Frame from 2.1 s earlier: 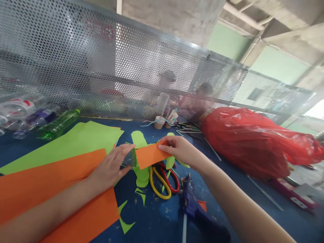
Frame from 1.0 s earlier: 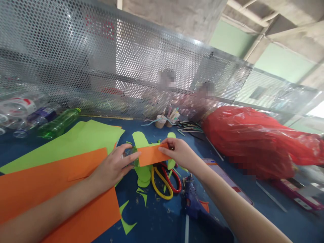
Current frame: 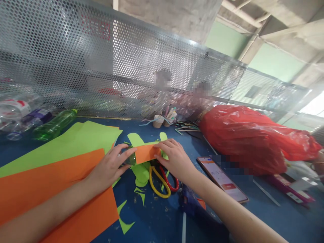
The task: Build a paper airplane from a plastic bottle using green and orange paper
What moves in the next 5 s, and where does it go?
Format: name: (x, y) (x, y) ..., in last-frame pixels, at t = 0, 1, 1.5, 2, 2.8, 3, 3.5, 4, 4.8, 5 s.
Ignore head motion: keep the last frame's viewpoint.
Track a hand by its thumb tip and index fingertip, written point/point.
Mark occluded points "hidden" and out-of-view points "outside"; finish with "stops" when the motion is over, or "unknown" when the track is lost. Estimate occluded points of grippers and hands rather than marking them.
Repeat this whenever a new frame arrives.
bottle airplane with green paper wings: (146, 154) (146, 153) (146, 152) (146, 151) (140, 140) (143, 142) (145, 148) (146, 146) (140, 142) (142, 146)
orange paper rectangle: (147, 153) (148, 150) (148, 149) (148, 148) (138, 133) (143, 138) (147, 146) (147, 145) (136, 133) (140, 138)
left hand: (129, 162)/(136, 150) (129, 160)/(136, 146) (129, 160)/(136, 145) (129, 160)/(135, 145) (126, 152)/(124, 134) (127, 156)/(128, 136) (126, 158)/(130, 144) (127, 157)/(131, 143) (128, 153)/(124, 141) (128, 156)/(127, 141)
right hand: (156, 154)/(153, 149) (157, 157)/(153, 140) (156, 158)/(154, 141) (161, 152)/(158, 135) (165, 165)/(162, 157) (158, 158)/(154, 147) (155, 144)/(156, 154) (156, 147)/(153, 155) (195, 202)/(190, 179) (200, 214)/(195, 191)

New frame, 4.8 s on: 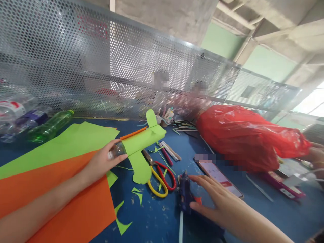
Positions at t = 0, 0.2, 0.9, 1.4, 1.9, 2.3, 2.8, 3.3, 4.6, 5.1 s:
bottle airplane with green paper wings: (138, 142) (139, 146) (129, 137) (127, 135) (139, 137) (148, 147) (137, 172) (125, 148) (118, 150) (118, 149)
orange paper rectangle: (134, 134) (137, 138) (126, 131) (123, 129) (135, 130) (147, 143) (134, 172) (127, 146) (130, 143) (130, 142)
red and yellow scissors: (158, 173) (158, 173) (156, 174) (165, 171) (172, 152) (172, 148) (163, 162) (191, 163) (155, 201) (151, 202)
left hand: (125, 153)/(121, 141) (125, 156)/(124, 142) (120, 150)/(114, 136) (120, 147)/(112, 136) (129, 154)/(121, 138) (120, 146)/(124, 139) (137, 155)/(142, 157) (126, 139)/(130, 143) (124, 137)/(124, 135) (124, 136)/(124, 133)
right hand: (191, 201)/(187, 178) (197, 212)/(192, 190) (159, 178)/(164, 175) (161, 171)/(165, 171) (159, 145)/(159, 148) (159, 141)/(156, 140) (146, 160)/(140, 155) (186, 158)/(169, 168) (157, 235)/(152, 202) (159, 236)/(160, 208)

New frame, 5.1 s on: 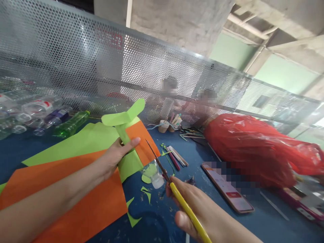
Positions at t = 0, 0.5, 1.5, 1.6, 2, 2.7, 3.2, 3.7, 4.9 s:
bottle airplane with green paper wings: (133, 148) (133, 149) (136, 149) (136, 149) (136, 149) (140, 151) (141, 151) stops
orange paper rectangle: (143, 143) (144, 143) (147, 144) (147, 144) (147, 144) (150, 147) (152, 148) stops
left hand: (140, 137)/(137, 135) (141, 137)/(139, 135) (144, 142)/(142, 137) (145, 142)/(142, 138) (143, 143)/(141, 137) (148, 145)/(142, 138) stops
right hand: (176, 218)/(171, 205) (176, 228)/(166, 197) (178, 223)/(175, 200) (179, 222)/(176, 200) (179, 218)/(180, 205) (178, 210)/(175, 208) (176, 208)/(173, 202) (179, 212)/(173, 199) (174, 202)/(176, 202)

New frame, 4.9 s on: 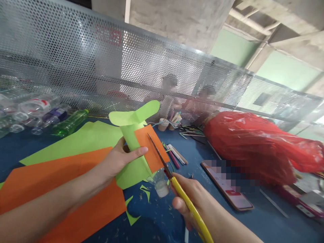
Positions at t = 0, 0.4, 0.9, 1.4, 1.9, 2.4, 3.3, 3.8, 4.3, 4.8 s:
bottle airplane with green paper wings: (141, 151) (144, 155) (144, 156) (145, 158) (145, 159) (146, 159) (145, 158) (145, 157) (138, 157) (134, 158)
orange paper rectangle: (152, 148) (154, 155) (155, 156) (157, 159) (156, 160) (157, 161) (156, 159) (153, 160) (138, 156) (131, 158)
red and yellow scissors: (175, 182) (175, 181) (174, 182) (175, 183) (173, 184) (173, 183) (173, 182) (172, 180) (184, 170) (163, 156)
left hand: (148, 145)/(139, 139) (153, 151)/(142, 140) (152, 153)/(143, 140) (154, 156)/(146, 142) (154, 157)/(145, 143) (156, 158)/(146, 144) (153, 157)/(144, 144) (153, 158)/(144, 144) (140, 152)/(142, 146) (135, 153)/(140, 146)
right hand: (172, 202)/(175, 201) (175, 201)/(171, 202) (172, 203)/(168, 198) (172, 204)/(165, 194) (169, 209)/(163, 193) (170, 203)/(168, 196) (169, 201)/(172, 197) (165, 195)/(172, 195) (175, 165)/(184, 175) (162, 154)/(164, 150)

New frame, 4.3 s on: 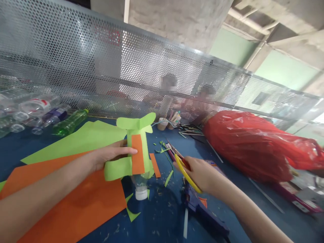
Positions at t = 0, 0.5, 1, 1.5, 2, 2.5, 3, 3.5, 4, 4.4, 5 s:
bottle airplane with green paper wings: (138, 155) (134, 157) (140, 165) (156, 147) (146, 142) (142, 143) (146, 150) (147, 150) (143, 150) stops
orange paper rectangle: (138, 154) (131, 156) (139, 164) (156, 142) (143, 137) (140, 135) (146, 148) (145, 147) (144, 143) stops
red and yellow scissors: (182, 167) (163, 154) (166, 156) stops
blue hot glue gun: (194, 201) (194, 201) (194, 201) (194, 201) (194, 201) (194, 201) (194, 201) (208, 184) (166, 153) (164, 157) (158, 155)
left hand: (140, 150)/(141, 144) (135, 151)/(140, 144) (143, 156)/(145, 144) (146, 149)/(139, 133) (139, 146)/(133, 133) (131, 139)/(129, 136) (137, 154)/(137, 142) (137, 152)/(136, 147) (134, 148)/(136, 146) (136, 150)/(135, 145) (134, 146)/(135, 146)
right hand: (174, 163)/(183, 173) (162, 153)/(163, 149) (141, 153)/(137, 148) (162, 141)/(160, 142) (156, 171)/(161, 168) (162, 169)/(160, 170) (196, 211)/(196, 187) (211, 196)/(201, 188) (165, 155)/(160, 166) (160, 161)/(159, 170) (153, 161)/(153, 170)

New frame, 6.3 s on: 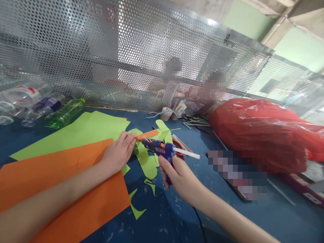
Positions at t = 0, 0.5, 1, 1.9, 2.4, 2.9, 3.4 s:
blue hot glue gun: (164, 150) (172, 147) (177, 144) (179, 143) (179, 143) (174, 146) (171, 147)
right hand: (158, 155)/(160, 168) (165, 152)/(170, 164) (171, 148)/(174, 161) (173, 147)/(178, 161) (173, 146)/(178, 162) (168, 151)/(172, 163) (165, 151)/(169, 165)

